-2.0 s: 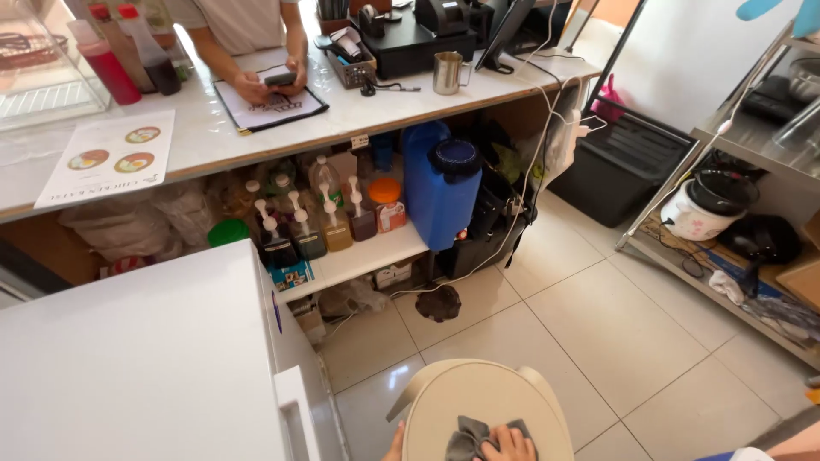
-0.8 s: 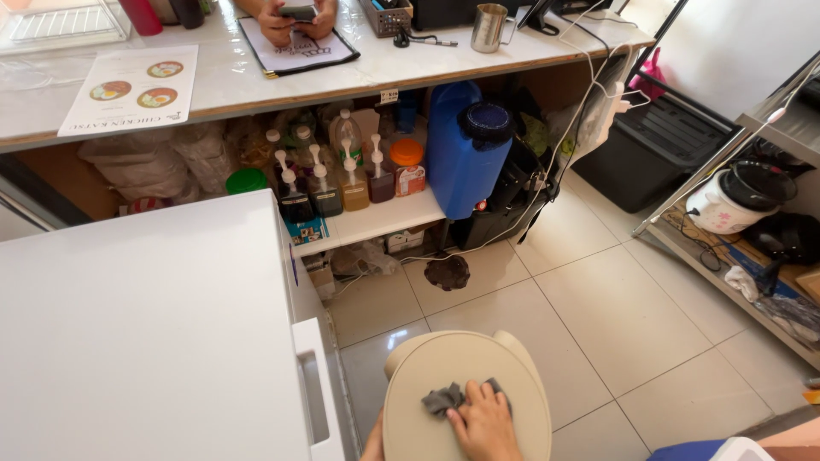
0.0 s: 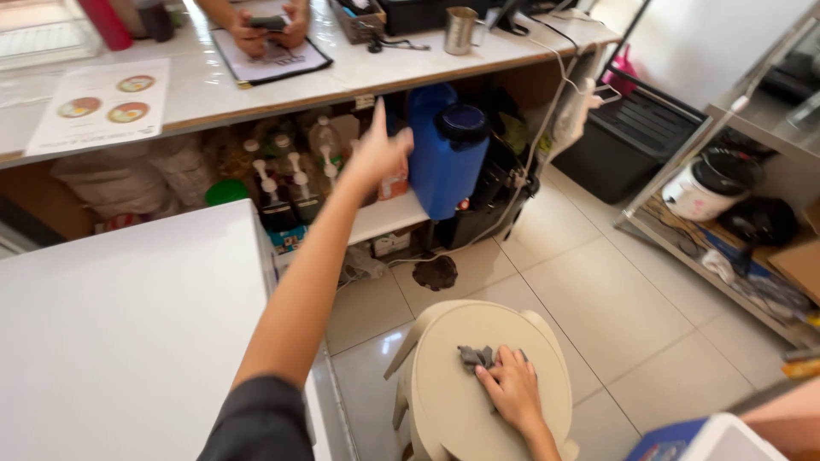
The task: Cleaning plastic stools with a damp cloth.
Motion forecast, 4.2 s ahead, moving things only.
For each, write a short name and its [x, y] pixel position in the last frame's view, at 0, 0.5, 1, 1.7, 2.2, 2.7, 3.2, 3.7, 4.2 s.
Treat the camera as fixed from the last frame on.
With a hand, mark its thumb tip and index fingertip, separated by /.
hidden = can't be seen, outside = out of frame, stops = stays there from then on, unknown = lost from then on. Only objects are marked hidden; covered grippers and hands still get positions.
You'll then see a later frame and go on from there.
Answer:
grey cleaning cloth: [487, 362] [514, 354] [483, 320] [485, 382] [438, 373] [500, 342] [442, 395] [459, 359] [477, 397]
left hand: [411, 134]/[375, 94] [411, 360]/[432, 374] [399, 374]/[419, 385] [399, 364]/[419, 377] [387, 365]/[408, 371] [398, 362]/[416, 373] [397, 368]/[414, 382] [393, 364]/[413, 371] [393, 363]/[409, 376]
right hand: [478, 372]/[489, 384] [529, 350]/[524, 356] [451, 342]/[478, 312] [500, 395]/[498, 376] [446, 408]/[448, 377] [494, 349]/[518, 327] [461, 408]/[459, 402] [455, 372]/[473, 336] [501, 410]/[498, 397]

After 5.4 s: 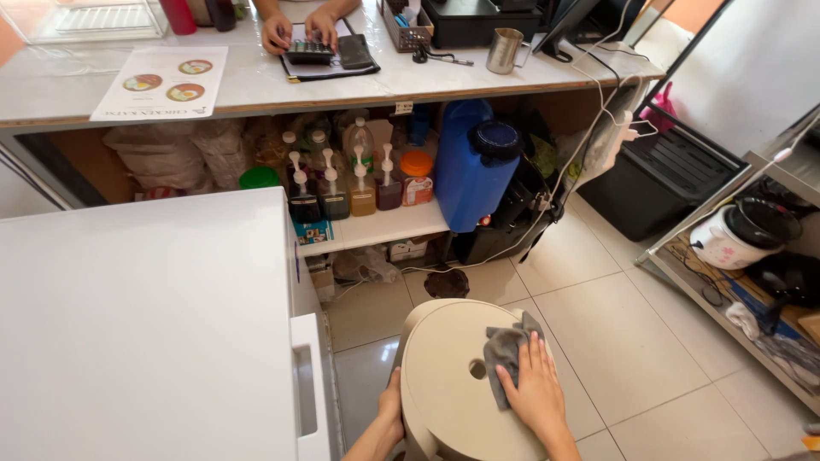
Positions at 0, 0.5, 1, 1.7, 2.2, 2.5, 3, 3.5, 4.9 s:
grey cleaning cloth: [510, 355] [474, 334] [456, 418] [418, 396] [505, 347] [442, 388] [527, 406] [512, 372] [512, 372]
left hand: [398, 369]/[416, 381] [396, 368]/[416, 379] [400, 376]/[416, 390] [397, 385]/[415, 396] [408, 382]/[424, 402] [403, 382]/[420, 395] [404, 379]/[420, 396] [394, 385]/[411, 398] [394, 388]/[406, 407]
right hand: [500, 368]/[527, 340] [463, 345]/[489, 318] [493, 436]/[474, 410] [418, 451]/[418, 414] [489, 381]/[496, 355] [431, 410]/[434, 370] [540, 417]/[531, 401] [505, 389]/[515, 363] [504, 393]/[515, 364]

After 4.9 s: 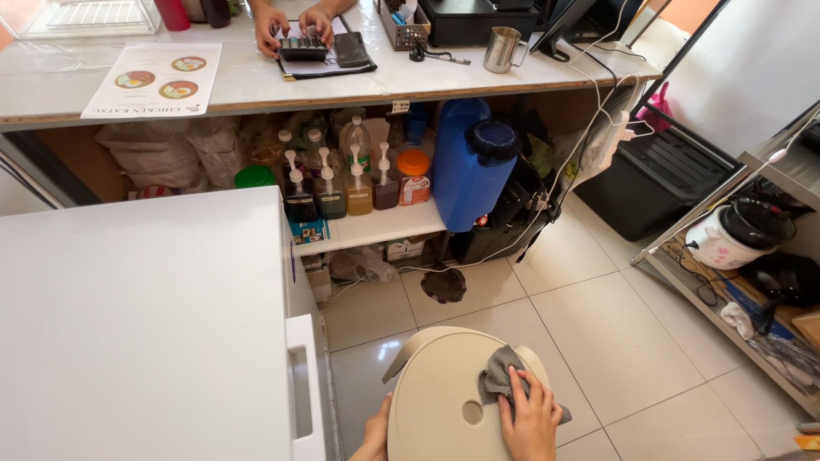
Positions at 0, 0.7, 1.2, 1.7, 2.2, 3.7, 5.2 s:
grey cleaning cloth: [509, 378] [505, 372] [476, 362] [476, 414] [400, 380] [435, 355] [432, 370]
left hand: [389, 392]/[401, 411] [389, 391]/[405, 403] [385, 389]/[403, 398] [394, 383]/[410, 396] [395, 382]/[408, 395] [400, 393]/[415, 409] [391, 394]/[408, 405]
right hand: [500, 399]/[512, 369] [499, 391]/[509, 362] [444, 381]/[467, 344] [492, 434]/[473, 416] [413, 393]/[404, 367] [462, 369]/[440, 347] [454, 395]/[434, 366]

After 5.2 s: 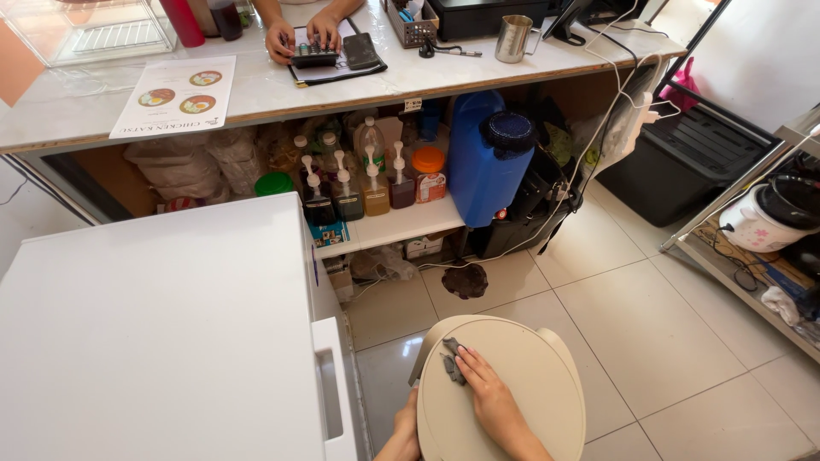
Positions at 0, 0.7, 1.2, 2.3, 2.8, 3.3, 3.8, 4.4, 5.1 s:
grey cleaning cloth: [455, 361] [456, 363] [444, 366] [511, 329] [503, 327] [501, 325] [502, 324] [500, 323] [443, 453]
right hand: [478, 386]/[457, 358] [475, 384]/[458, 359] [462, 386]/[446, 364] [525, 344]/[517, 323] [518, 338]/[510, 321] [517, 337]/[507, 319] [517, 336]/[507, 319] [514, 336]/[505, 318] outside/[452, 449]

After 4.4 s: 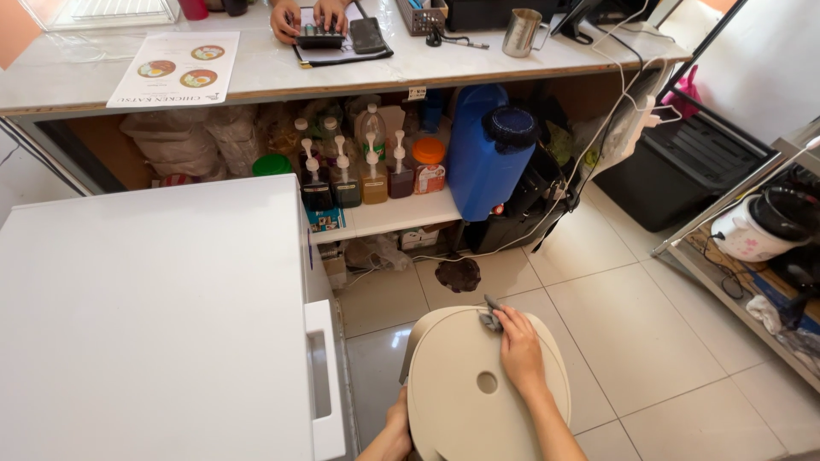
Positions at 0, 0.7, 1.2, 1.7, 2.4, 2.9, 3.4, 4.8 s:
grey cleaning cloth: [493, 316] [432, 442] [525, 354] [489, 369] [418, 400] [529, 337] [485, 417] [515, 340]
left hand: [407, 384]/[426, 393] [412, 386]/[430, 397] [418, 387]/[428, 403] [414, 391]/[417, 408] [404, 381]/[420, 381] [421, 366]/[427, 377] [403, 366]/[433, 381] [400, 387]/[419, 391]
right hand: [507, 330]/[498, 312] [461, 455]/[441, 439] [533, 375]/[531, 349] [498, 388]/[493, 361] [436, 420]/[428, 398] [535, 359]/[529, 340] [521, 434]/[509, 416] [533, 362]/[518, 342]

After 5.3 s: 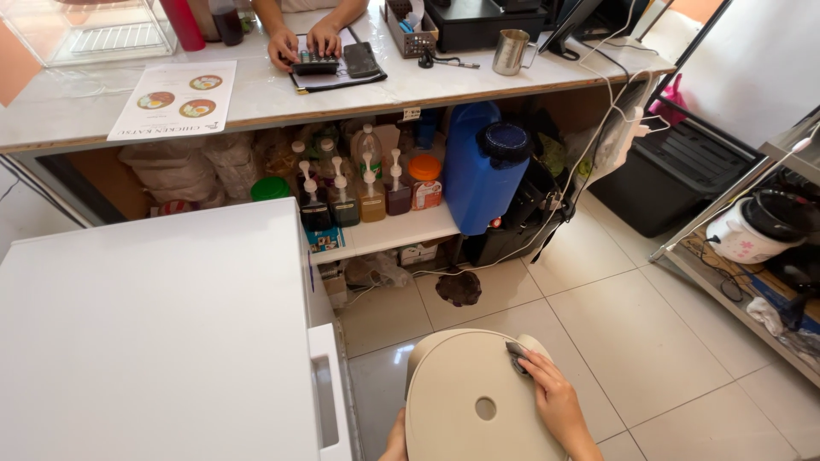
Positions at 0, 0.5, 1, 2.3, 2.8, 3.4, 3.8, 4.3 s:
grey cleaning cloth: [518, 357] [517, 334] [487, 435] [478, 352] [471, 346] [471, 349] [470, 353] [473, 359]
right hand: [536, 378]/[522, 360] [513, 362]/[514, 337] [535, 433]/[518, 420] [491, 381]/[481, 357] [486, 374]/[475, 351] [485, 377]/[474, 354] [485, 382]/[474, 358] [489, 389]/[478, 365]

